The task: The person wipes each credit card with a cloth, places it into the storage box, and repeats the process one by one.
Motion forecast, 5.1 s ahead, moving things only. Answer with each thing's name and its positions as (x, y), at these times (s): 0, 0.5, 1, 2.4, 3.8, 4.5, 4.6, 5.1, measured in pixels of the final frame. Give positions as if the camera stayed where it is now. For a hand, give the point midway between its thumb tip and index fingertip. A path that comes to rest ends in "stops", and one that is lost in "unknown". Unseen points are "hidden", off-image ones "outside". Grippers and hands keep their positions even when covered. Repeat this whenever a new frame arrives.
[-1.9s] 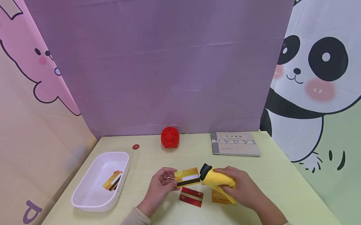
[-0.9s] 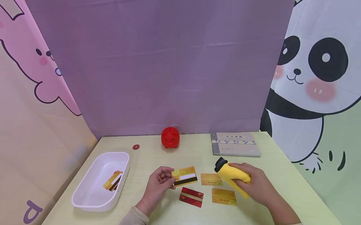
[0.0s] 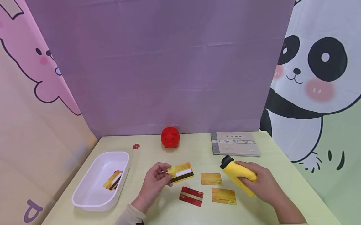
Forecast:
yellow credit card: (181, 173) (168, 163) (148, 156) (109, 164) (113, 177) stops
left hand: (178, 169) (167, 162) (148, 158) (114, 163) (118, 171) (127, 162) (130, 161) (152, 162)

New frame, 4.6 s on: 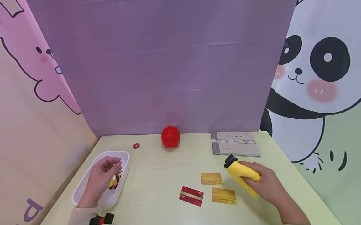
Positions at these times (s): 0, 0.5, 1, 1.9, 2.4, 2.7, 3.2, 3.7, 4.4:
red credit card: (191, 196) (191, 196) (191, 196) (191, 196) (191, 196) (192, 196) (192, 196) (191, 196) (187, 190)
left hand: (130, 160) (152, 162) (166, 163) (186, 176) (192, 184) (192, 188) (192, 190) (192, 190) (187, 180)

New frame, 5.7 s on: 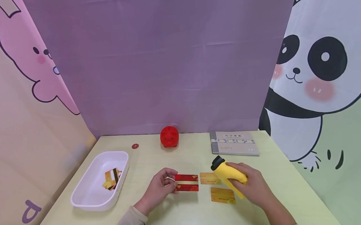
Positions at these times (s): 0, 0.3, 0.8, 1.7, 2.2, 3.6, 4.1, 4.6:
yellow handheld cleaning tool with black head: (228, 173) (223, 173) (208, 173) (200, 183) (197, 189) (208, 183) (213, 176) (214, 175)
red credit card: (187, 182) (188, 183) (189, 183) (189, 190) (182, 180) (187, 183) stops
right hand: (232, 170) (227, 170) (214, 171) (205, 181) (204, 186) (213, 181) (219, 173) (220, 172)

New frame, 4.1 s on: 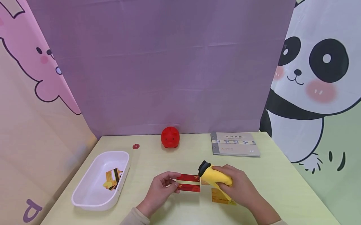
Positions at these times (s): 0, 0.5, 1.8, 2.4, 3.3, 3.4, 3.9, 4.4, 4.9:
yellow handheld cleaning tool with black head: (214, 177) (215, 176) (215, 176) (213, 177) (204, 185) (204, 186) (204, 190) stops
right hand: (220, 174) (221, 173) (221, 173) (218, 174) (210, 183) (209, 185) stops

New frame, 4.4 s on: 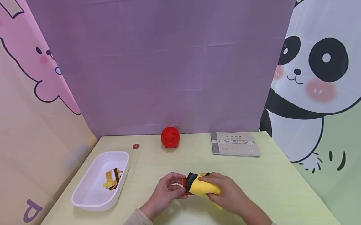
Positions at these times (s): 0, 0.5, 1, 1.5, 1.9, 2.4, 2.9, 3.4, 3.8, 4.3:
yellow handheld cleaning tool with black head: (202, 187) (202, 189) (210, 184) (216, 179) (225, 177) (226, 176) stops
red credit card: (186, 186) (185, 181) (187, 181) (188, 182) (187, 182) (186, 179) (177, 171) (156, 160) (131, 158) (109, 161)
left hand: (192, 180) (191, 178) (187, 176) (186, 176) (185, 176) (183, 175) (175, 169) (157, 162) (134, 161) (115, 163)
right hand: (209, 184) (209, 186) (215, 181) (221, 176) (229, 174) (230, 172) stops

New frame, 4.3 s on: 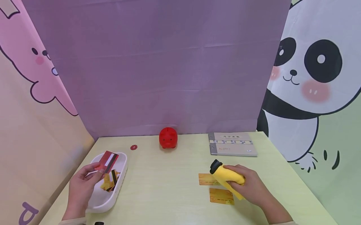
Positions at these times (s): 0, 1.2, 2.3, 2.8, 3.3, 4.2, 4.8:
yellow handheld cleaning tool with black head: (227, 176) (227, 176) (227, 176) (231, 175) (241, 173) (250, 170) (251, 170)
red credit card: (107, 162) (110, 173) (107, 186) stops
left hand: (113, 164) (115, 170) (114, 168) (123, 164) (149, 162) (187, 165) (202, 172)
right hand: (230, 172) (230, 173) (231, 172) (234, 172) (244, 168) (252, 165) (254, 165)

